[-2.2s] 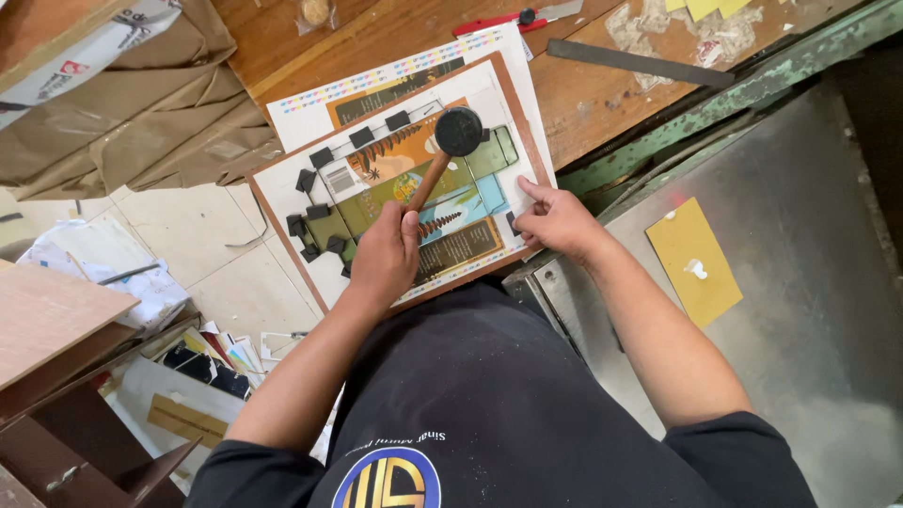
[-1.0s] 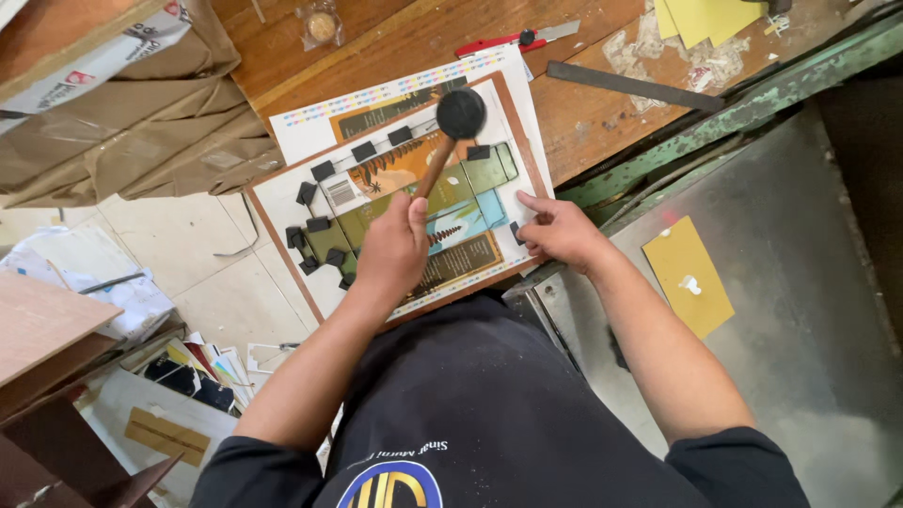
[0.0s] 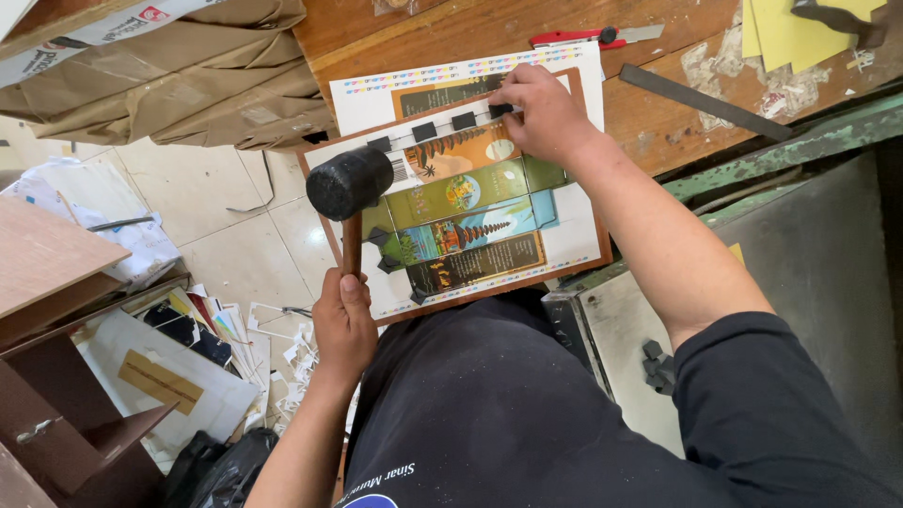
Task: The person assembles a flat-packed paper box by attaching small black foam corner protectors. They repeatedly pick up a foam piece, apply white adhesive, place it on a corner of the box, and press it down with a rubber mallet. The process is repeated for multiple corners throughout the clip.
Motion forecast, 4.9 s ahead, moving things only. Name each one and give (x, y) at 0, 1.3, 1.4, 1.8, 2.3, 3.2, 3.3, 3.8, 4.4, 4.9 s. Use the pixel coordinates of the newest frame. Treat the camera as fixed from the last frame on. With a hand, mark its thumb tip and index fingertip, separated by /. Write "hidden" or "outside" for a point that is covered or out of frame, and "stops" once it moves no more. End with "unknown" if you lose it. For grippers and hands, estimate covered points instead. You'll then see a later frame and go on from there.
black rubber mallet with wooden handle: (351, 223) (488, 107) (489, 85) (464, 81) (474, 199) (481, 214) stops
small black foam square: hidden hidden hidden hidden hidden (677, 358) (685, 351) (763, 329) (781, 337) (855, 488)
small black foam square: hidden hidden hidden hidden hidden (727, 420) (727, 420) (752, 373) (765, 378) (791, 443)
left hand: (346, 279)/(364, 292) (463, 159)/(461, 181) (468, 147)/(459, 167) (451, 151)/(442, 168) (442, 256)/(429, 259) (671, 358)/(681, 360) (677, 354)/(689, 355) (751, 330)/(769, 330) (763, 336)/(780, 335) (838, 484)/(858, 492)
right hand: (509, 114)/(490, 102) (561, 129)/(546, 114) (561, 128)/(547, 112) (560, 130)/(543, 111) (598, 137)/(582, 103) (713, 429)/(736, 420) (716, 422)/(731, 413) (743, 375)/(747, 372) (758, 384)/(768, 373) (797, 449)/(803, 435)

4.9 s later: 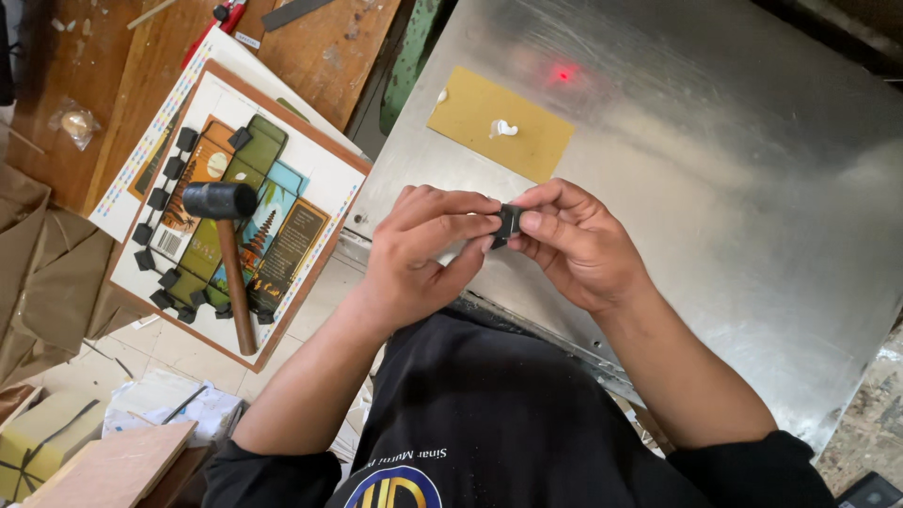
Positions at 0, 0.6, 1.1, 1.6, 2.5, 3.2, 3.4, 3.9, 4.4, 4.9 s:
black rubber mallet with wooden handle: (226, 234) (226, 234) (226, 234) (226, 234) (226, 234) (226, 234) (226, 234) (226, 234) (226, 234) (194, 213)
small black foam square: (501, 226) (461, 237) (472, 265) (467, 238) (435, 242) (192, 208) (184, 149) (203, 124) stops
small black foam square: (514, 220) (493, 248) (493, 246) (490, 241) (474, 254) (300, 240) (297, 223) (297, 206) (302, 188) (308, 167)
left hand: (489, 234)/(497, 229) (447, 243)/(454, 241) (455, 275)/(466, 270) (457, 248)/(454, 241) (430, 258)/(427, 253) (193, 221)/(173, 212) (182, 154)/(169, 146) (202, 127)/(192, 129) (192, 234)/(176, 232) (184, 266)/(187, 254)
right hand: (527, 221)/(521, 203) (508, 251)/(504, 233) (505, 247)/(498, 230) (500, 249)/(501, 228) (481, 253)/(476, 239) (298, 237)/(291, 228) (292, 221)/(288, 215) (289, 199)/(286, 196) (288, 184)/(283, 166) (293, 167)/(287, 142)

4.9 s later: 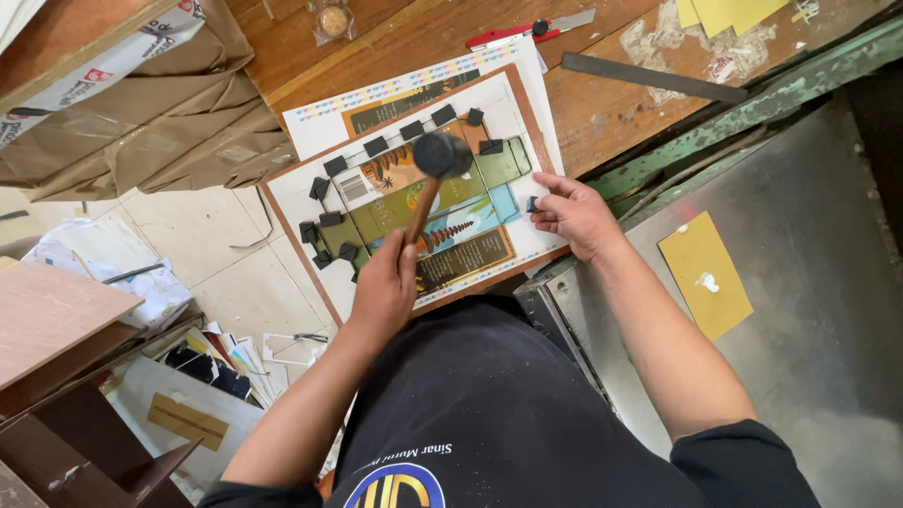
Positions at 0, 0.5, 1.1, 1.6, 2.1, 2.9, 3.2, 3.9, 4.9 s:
black rubber mallet with wooden handle: (429, 190) (452, 109) (424, 139) (401, 186) (397, 201) (499, 134) (470, 158) (377, 189) (391, 203)
small black foam square: (533, 205) (534, 204) (548, 197) (527, 134) (518, 136) stops
left hand: (419, 249)/(414, 231) (433, 179)/(431, 195) (408, 207)/(409, 218) (389, 249)/(396, 256) (388, 264)/(394, 271) (481, 190)/(469, 206) (450, 220)/(446, 228) (368, 245)/(371, 258) (376, 255)/(374, 270)
right hand: (537, 205)/(535, 176) (538, 204)/(539, 174) (552, 197)/(556, 171) (524, 141)/(524, 127) (518, 139)/(510, 130) (538, 188)/(546, 168) (540, 172)/(546, 152) (514, 141)/(514, 141) (516, 139)/(519, 144)

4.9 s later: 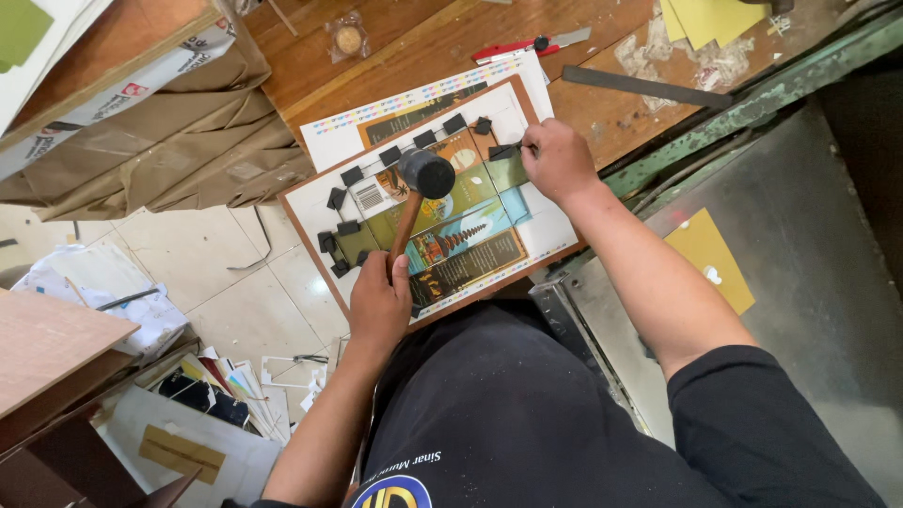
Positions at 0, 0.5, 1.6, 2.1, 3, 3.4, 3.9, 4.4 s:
black rubber mallet with wooden handle: (412, 206) (433, 206) (424, 205) stops
small black foam square: hidden hidden (676, 327) (699, 309) (738, 280) (743, 282) (776, 332) (731, 333)
small black foam square: hidden hidden (721, 361) (728, 344) (744, 320) (751, 317) (734, 325) (697, 323)
left hand: (400, 256)/(397, 272) (427, 259)/(406, 266) (670, 333)/(680, 320) (665, 321)/(680, 327) (726, 283)/(736, 282) (729, 289)/(736, 275) (761, 336)/(783, 332) (719, 341)/(728, 335)
right hand: (525, 146)/(528, 150) (590, 206)/(597, 190) (702, 349)/(715, 340) (734, 347)/(736, 341) (741, 324)/(744, 321) (752, 325)/(761, 319) (742, 335)/(746, 323) (705, 329)/(705, 314)

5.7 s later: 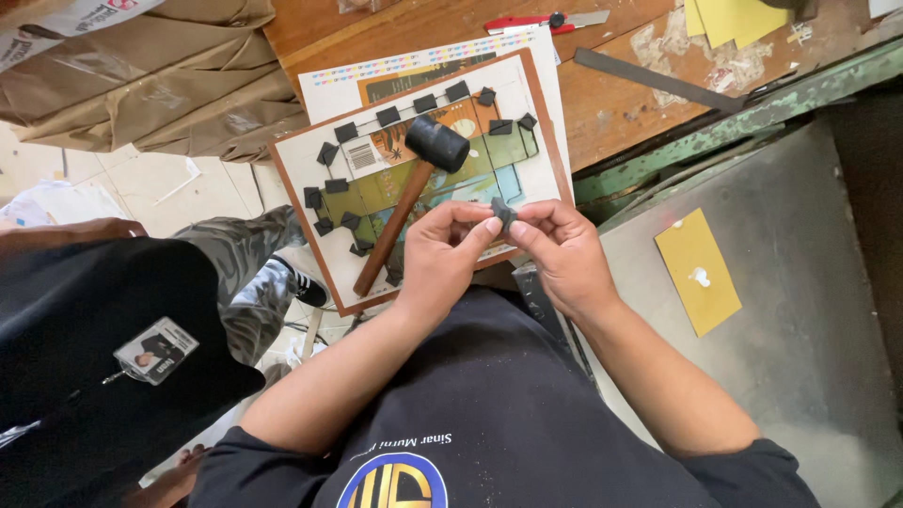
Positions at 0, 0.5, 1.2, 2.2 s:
small black foam square: (499, 210) (524, 180) (543, 149) (545, 153)
small black foam square: (509, 220) (574, 206) (577, 206) (576, 199)
left hand: (496, 221)/(491, 211) (519, 190)/(522, 184) (543, 157)/(537, 152) (544, 159)/(539, 154)
right hand: (509, 222)/(514, 208) (583, 211)/(584, 203) (584, 208)/(584, 203) (581, 203)/(577, 194)

